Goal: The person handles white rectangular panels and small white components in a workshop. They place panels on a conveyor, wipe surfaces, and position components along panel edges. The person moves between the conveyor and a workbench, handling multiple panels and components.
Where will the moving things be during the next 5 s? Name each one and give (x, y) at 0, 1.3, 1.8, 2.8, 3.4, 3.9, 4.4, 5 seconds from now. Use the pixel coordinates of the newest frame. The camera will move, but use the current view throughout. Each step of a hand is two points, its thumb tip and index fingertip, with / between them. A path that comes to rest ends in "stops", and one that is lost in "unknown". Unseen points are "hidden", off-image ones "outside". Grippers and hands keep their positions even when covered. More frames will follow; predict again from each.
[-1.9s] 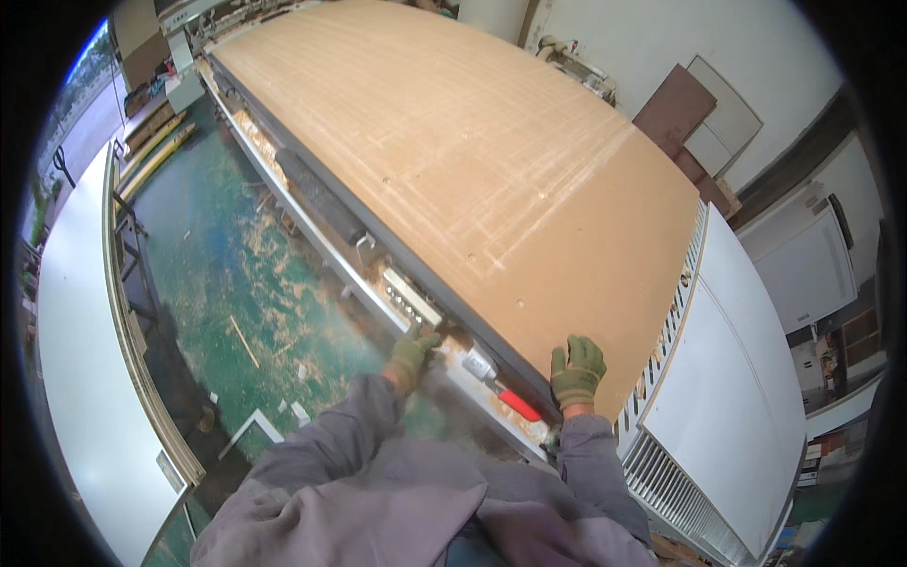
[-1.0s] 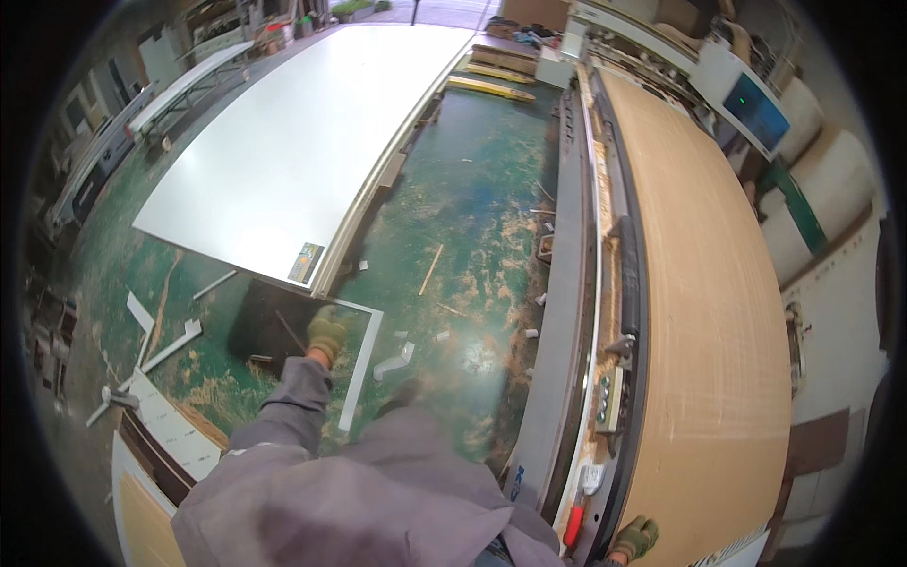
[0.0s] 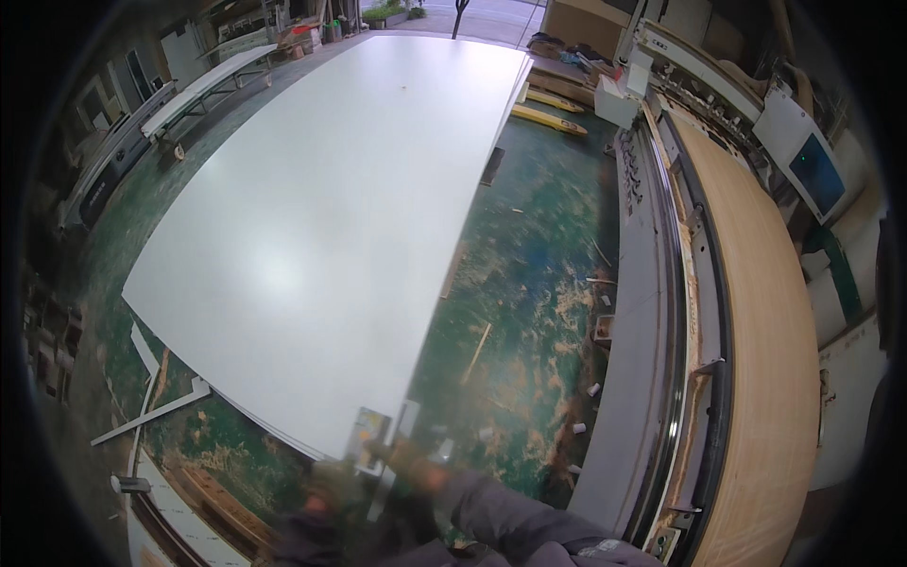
large white laminated panel: (326, 206) (423, 337) (536, 510) (589, 551) (538, 540) outside outside (508, 534)
left hand: (356, 465)/(351, 465) (272, 483)/(274, 473) outside outside (271, 555)/(269, 545) outside outside (310, 468)/(326, 465)
right hand: (371, 442)/(386, 440) (511, 550)/(518, 543) outside outside outside outside outside outside

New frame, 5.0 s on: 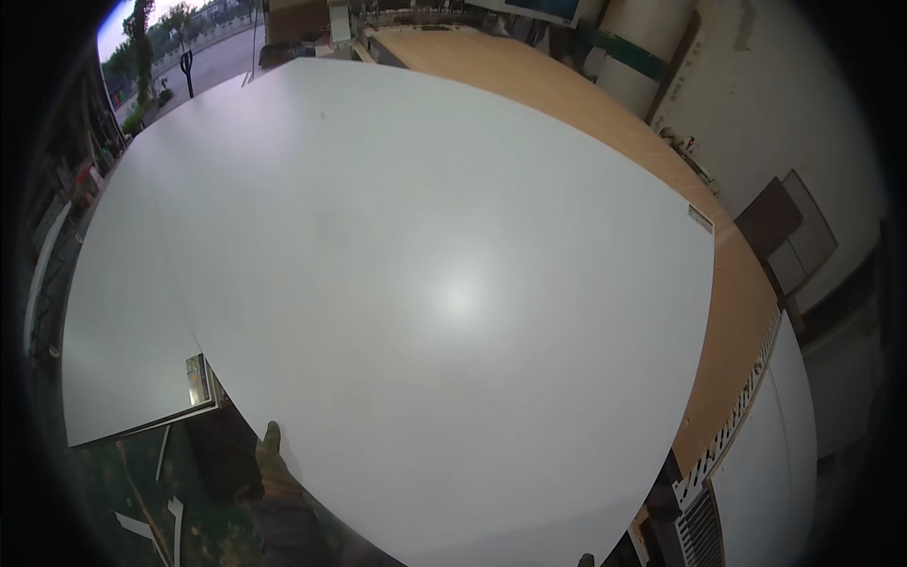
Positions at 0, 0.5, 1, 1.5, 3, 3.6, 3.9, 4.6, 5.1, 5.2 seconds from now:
large white laminated panel: (411, 241) (445, 199) (548, 171) (614, 174) (580, 133) (546, 101) (534, 96) (552, 161) stops
left hand: (275, 424)/(288, 415) (312, 365)/(317, 361) (412, 269)/(381, 256) (502, 214)/(488, 202) (484, 137)/(474, 131) (502, 143)/(484, 132) (506, 147)/(487, 137) (368, 216)/(357, 218) (282, 234)/(275, 237) (281, 210)/(274, 214)
right hand: (606, 538)/(615, 534) (610, 527)/(644, 511) (639, 487)/(667, 476) (667, 442)/(688, 431) (639, 330)/(652, 324) (618, 339)/(656, 337) (608, 369)/(646, 353) (560, 235)/(572, 230) (390, 136)/(396, 134) (379, 122)/(384, 121)

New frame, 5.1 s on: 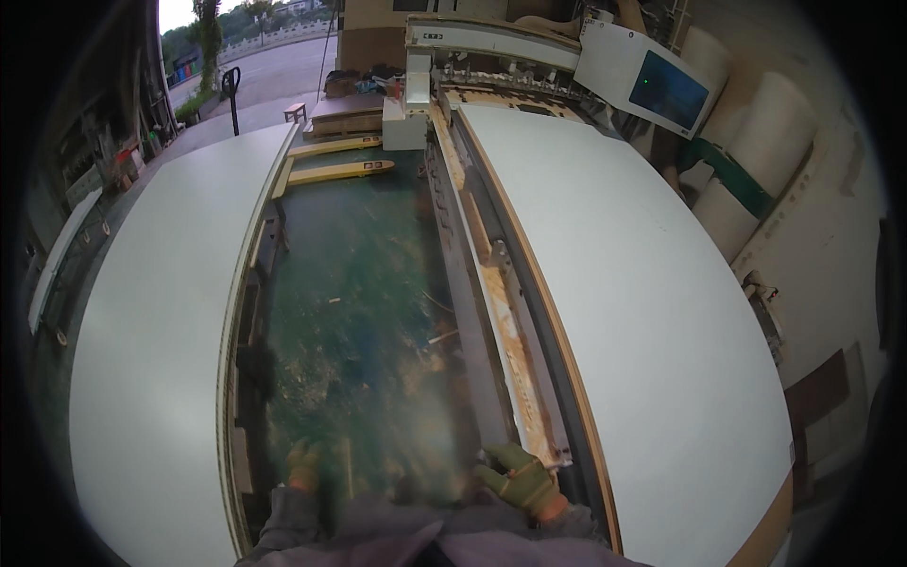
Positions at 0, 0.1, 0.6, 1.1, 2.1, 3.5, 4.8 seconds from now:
large white laminated panel: (638, 291) (638, 291) (638, 291) (583, 189) (526, 125) (526, 125) (682, 365)
left hand: (317, 445)/(307, 438) (316, 419)/(306, 411) (322, 330)/(314, 333) (349, 231)/(343, 233) (438, 206)/(438, 207) (394, 202)/(391, 207) (594, 447)/(621, 441)
right hand: (482, 471)/(489, 449) (469, 437)/(474, 416) (474, 225)/(480, 215) (505, 163)/(517, 160) (508, 153)/(520, 142) (483, 155)/(490, 149) (295, 468)/(295, 468)

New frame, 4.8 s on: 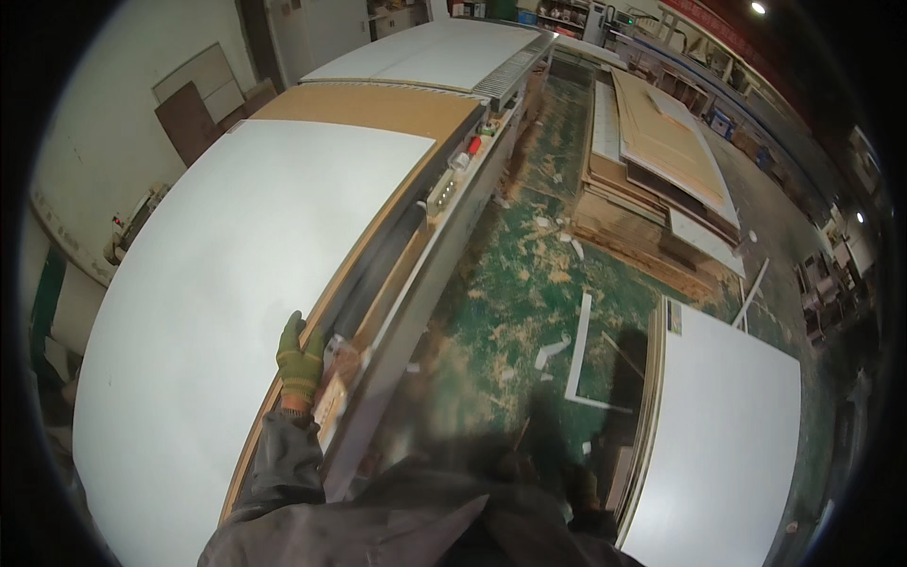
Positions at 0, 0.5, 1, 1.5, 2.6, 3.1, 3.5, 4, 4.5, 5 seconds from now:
large white laminated panel: (206, 298) (225, 256) (244, 235) (241, 243) (299, 201) (299, 201) (299, 201) (299, 201) (239, 249) (272, 184)
left hand: (316, 332)/(296, 314) (297, 298)/(269, 315) (289, 313)/(269, 341) (289, 305)/(275, 343) (467, 192)/(454, 210) (451, 192)/(440, 218) (451, 203)/(442, 212) (497, 271)/(496, 277) (497, 294)/(492, 300) (507, 301)/(500, 300)
right hand: (559, 470)/(558, 469) (564, 294)/(563, 290) (452, 173)/(444, 152) (439, 168)/(412, 153) (428, 138)/(421, 134) (426, 139)/(420, 135) (426, 138)/(420, 135) (376, 116)/(355, 101) (374, 173)/(349, 168) (373, 167)/(348, 162)

